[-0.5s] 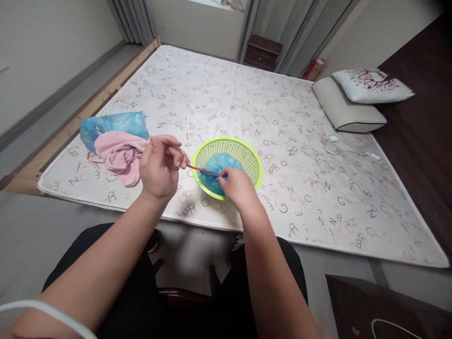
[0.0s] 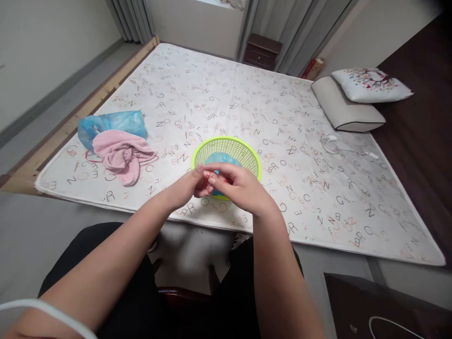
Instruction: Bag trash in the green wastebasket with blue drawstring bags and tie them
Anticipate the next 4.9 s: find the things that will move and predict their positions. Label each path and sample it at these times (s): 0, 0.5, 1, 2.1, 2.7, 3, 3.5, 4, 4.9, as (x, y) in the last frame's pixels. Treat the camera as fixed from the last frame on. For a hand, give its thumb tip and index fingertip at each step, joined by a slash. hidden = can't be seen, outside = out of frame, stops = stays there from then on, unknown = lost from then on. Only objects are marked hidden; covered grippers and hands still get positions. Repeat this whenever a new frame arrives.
blue plastic bag with red drawstring: (220, 163) (226, 182) (215, 169) (216, 179) (217, 183) (220, 191) (233, 178) (231, 181) (167, 88)
left hand: (200, 159)/(211, 192) (224, 177)/(224, 169) (232, 193)/(229, 194) (207, 157)/(207, 162) (210, 165)/(214, 168) (220, 177)/(225, 179) (220, 180)/(220, 186) (206, 175)/(208, 167) (166, 216)/(172, 203)

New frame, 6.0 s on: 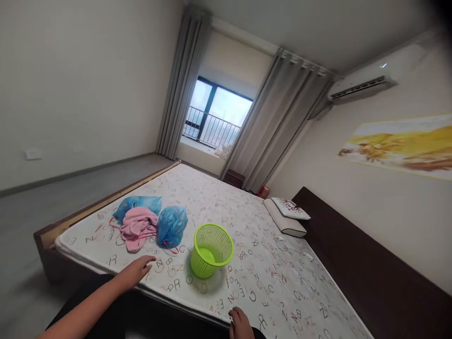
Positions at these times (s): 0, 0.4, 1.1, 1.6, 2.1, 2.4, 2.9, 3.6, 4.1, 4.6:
left hand: (150, 266)/(157, 260) (120, 275)/(127, 269) (137, 284)/(144, 283) (145, 281)/(144, 288) (149, 283)/(148, 289) (140, 281)/(140, 287) (137, 280)/(136, 288) (127, 274)/(123, 284) (127, 272)/(126, 280) (128, 272)/(126, 280)
right hand: (235, 326)/(227, 313) (235, 319)/(228, 311) (215, 293)/(222, 280) (200, 298)/(207, 280) (209, 300)/(211, 283) (219, 304)/(221, 290) (216, 303)/(215, 287) (235, 306)/(232, 299) (232, 304)/(228, 299) (232, 304)/(228, 299)

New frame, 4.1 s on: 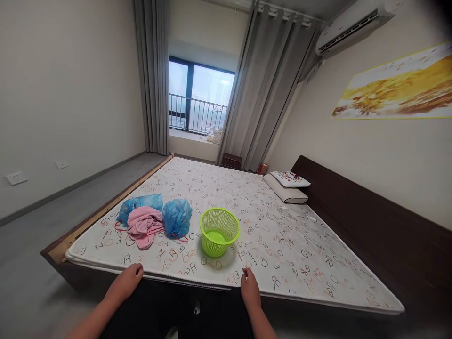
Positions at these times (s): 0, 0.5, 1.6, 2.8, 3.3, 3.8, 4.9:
blue plastic bag with red drawstring: (177, 218) (177, 218) (177, 218) (177, 218) (178, 216) (181, 227) (183, 253)
left hand: (142, 269)/(143, 275) (142, 268)/(142, 276) (143, 269)/(143, 275) (175, 246)/(176, 243) (179, 235)/(178, 236) (178, 253)/(178, 252) (187, 280)/(180, 284)
right hand: (245, 275)/(242, 271) (245, 275)/(242, 271) (244, 278)/(241, 278) (245, 277)/(241, 278) (245, 279)/(240, 278) (241, 276)/(236, 275) (207, 283)/(206, 282)

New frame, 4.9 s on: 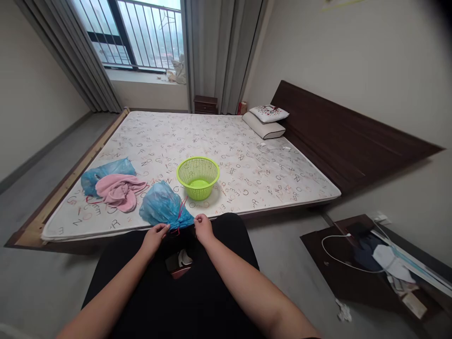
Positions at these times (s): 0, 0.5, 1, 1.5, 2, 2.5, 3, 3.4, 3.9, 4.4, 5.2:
left hand: (173, 225)/(170, 229) (175, 227)/(168, 235) (164, 227)/(161, 226) (179, 234)/(177, 232) (177, 233)/(175, 228) (176, 234)/(174, 233) (177, 232)/(177, 224) (176, 231)/(173, 232) (177, 229)/(176, 235) (179, 232)/(175, 234) (145, 222)/(143, 225)
right hand: (195, 221)/(194, 221) (182, 229)/(183, 224) (193, 220)/(194, 219) (192, 218)/(193, 217) (182, 231)/(177, 226) (185, 230)/(183, 228) (189, 228)/(184, 217) (185, 227)/(179, 222) (178, 233)/(178, 227) (179, 235)/(180, 233) (196, 225)/(195, 220)

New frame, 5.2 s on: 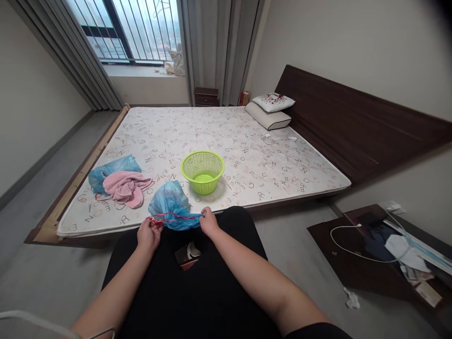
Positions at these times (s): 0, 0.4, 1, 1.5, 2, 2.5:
left hand: (153, 217)/(151, 220) (149, 218)/(148, 220) (137, 219)/(138, 225) (174, 220)/(169, 210) (177, 219)/(176, 221) (183, 227)/(185, 230)
right hand: (202, 219)/(202, 214) (204, 212)/(202, 208) (201, 211)/(200, 215) (202, 206)/(200, 209) (213, 203)/(209, 208) (195, 221)/(189, 222)

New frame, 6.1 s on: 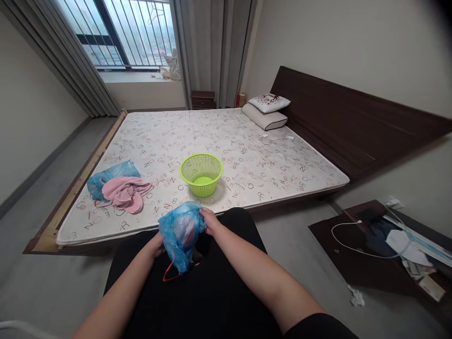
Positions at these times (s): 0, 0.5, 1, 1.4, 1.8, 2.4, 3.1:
blue plastic bag with red drawstring: (181, 234) (186, 231) (195, 213) (195, 223) (182, 234) (196, 233) (181, 229)
white and orange plastic trash bundle: (185, 230) (185, 232) (151, 216) (171, 198) stops
left hand: (181, 229)/(183, 230) (179, 232)/(179, 228) (155, 219)/(153, 214) (164, 216)/(153, 212) (195, 242)/(197, 227) (191, 239)/(190, 227) (187, 230)/(184, 235)
right hand: (196, 208)/(196, 210) (219, 201)/(218, 204) (234, 198)/(231, 201) (214, 203)/(213, 205) (186, 224)/(184, 223) (220, 202)/(220, 204) (193, 214)/(197, 210)

